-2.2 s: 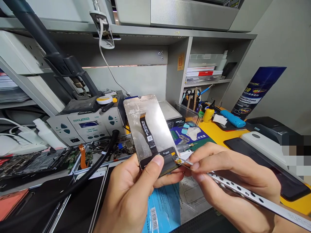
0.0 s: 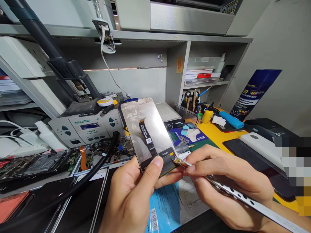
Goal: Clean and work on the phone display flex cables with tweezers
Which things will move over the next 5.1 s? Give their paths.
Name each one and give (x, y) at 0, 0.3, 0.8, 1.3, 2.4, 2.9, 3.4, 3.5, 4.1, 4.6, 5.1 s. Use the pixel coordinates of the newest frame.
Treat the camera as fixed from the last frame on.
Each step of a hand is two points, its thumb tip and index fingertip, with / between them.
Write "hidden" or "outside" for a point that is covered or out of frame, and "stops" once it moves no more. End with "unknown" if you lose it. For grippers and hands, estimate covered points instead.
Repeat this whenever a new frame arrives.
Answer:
phone display panel with flex cable: (149, 137) (150, 137) (149, 139) (149, 143) (149, 145) (147, 146) (147, 145) (148, 146) (147, 146) (144, 154) (144, 154)
perforated metal tweezers: (231, 192) (231, 193) (218, 198) (217, 197) (219, 198) (216, 194) (215, 193) (213, 192) (216, 196) (221, 196) (222, 196)
left hand: (164, 152)/(175, 150) (167, 154)/(169, 144) (162, 150)/(170, 141) (165, 155)/(176, 154) (165, 154)/(177, 154) (165, 153)/(172, 153) (167, 158)/(172, 156) (165, 158)/(169, 157) (166, 157)/(169, 155) (168, 156)/(172, 172) (168, 155)/(172, 171)
right hand: (198, 172)/(187, 174) (197, 174)/(188, 176) (196, 179)/(182, 177) (199, 175)/(183, 174) (204, 179)/(195, 178) (205, 181)/(192, 180) (205, 181)/(191, 183) (205, 181)/(192, 183) (205, 182)/(195, 184) (207, 183)/(196, 180) (206, 184)/(196, 181)

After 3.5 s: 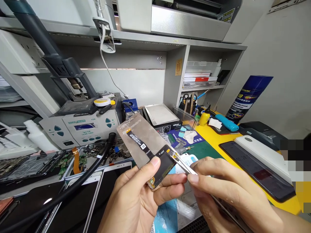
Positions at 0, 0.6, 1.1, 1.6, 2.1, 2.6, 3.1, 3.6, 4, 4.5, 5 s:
phone display panel with flex cable: (146, 148) (145, 148) (142, 156) (143, 157) (143, 157) (144, 157) (144, 157) (137, 153) (134, 150) (138, 153) (141, 156)
perforated metal tweezers: (212, 195) (216, 199) (221, 199) (221, 199) (221, 199) (222, 199) (222, 199) (220, 198) (217, 196) (230, 185) (224, 163)
left hand: (164, 161)/(168, 160) (165, 159)/(168, 158) (167, 158)/(171, 175) (167, 158)/(171, 174) (165, 162)/(169, 179) (165, 157)/(170, 173) (166, 160)/(169, 176) (166, 159)/(168, 193) (162, 157)/(166, 200) (162, 156)/(166, 188) (163, 157)/(164, 175)
right hand: (204, 183)/(192, 186) (203, 185)/(195, 187) (206, 186)/(196, 183) (205, 187)/(196, 185) (204, 184)/(193, 183) (205, 188)/(196, 184) (204, 186)/(194, 184) (203, 184)/(191, 179) (202, 188)/(190, 182) (200, 172)/(194, 174) (197, 156)/(197, 159)

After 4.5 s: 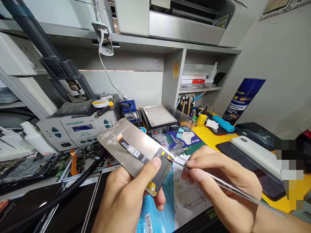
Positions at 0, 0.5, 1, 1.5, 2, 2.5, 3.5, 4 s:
phone display panel with flex cable: (135, 153) (138, 157) (144, 161) (143, 160) (144, 160) (144, 160) (144, 161) (146, 159)
perforated metal tweezers: (223, 183) (217, 162) (209, 158) (205, 156) (204, 155) (204, 156) (208, 161) (212, 164)
left hand: (159, 156)/(162, 187) (160, 157)/(161, 175) (157, 159)/(162, 175) (156, 160)/(162, 178) (157, 159)/(161, 176) (155, 159)/(158, 175) (155, 160)/(157, 180) (155, 162)/(161, 179)
right hand: (195, 171)/(189, 173) (192, 156)/(193, 159) (188, 153)/(189, 157) (188, 151)/(187, 155) (187, 150)/(185, 153) (188, 151)/(187, 156) (189, 154)/(189, 162) (195, 160)/(196, 167)

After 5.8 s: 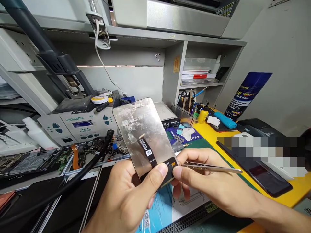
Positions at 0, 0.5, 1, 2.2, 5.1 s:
phone display panel with flex cable: (146, 140) (144, 139) (145, 148) (127, 167) (131, 167)
perforated metal tweezers: (208, 168) (205, 167) (205, 174) (173, 223) (182, 214)
left hand: (166, 165)/(166, 191) (171, 171)/(162, 203) (158, 146)/(174, 144) (127, 151)/(144, 158) (134, 151)/(147, 154)
right hand: (171, 170)/(178, 179) (171, 168)/(178, 178) (167, 174)/(172, 183) (170, 209)/outside (176, 200)/(174, 222)

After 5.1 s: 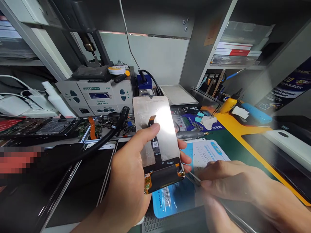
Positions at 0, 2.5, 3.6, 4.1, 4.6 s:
perforated metal tweezers: (221, 204) (210, 200) hidden (209, 201) hidden
left hand: (160, 126)/(176, 133) (158, 125)/(183, 138) (161, 127)/(177, 134) stops
right hand: (209, 187)/(212, 210) (192, 185)/(190, 197) unknown

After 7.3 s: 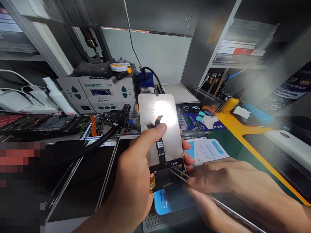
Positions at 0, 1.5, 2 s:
perforated metal tweezers: (215, 200) (222, 202) (222, 200)
right hand: (200, 185)/(190, 193) (202, 184)/(197, 189) (197, 185)/(189, 191)

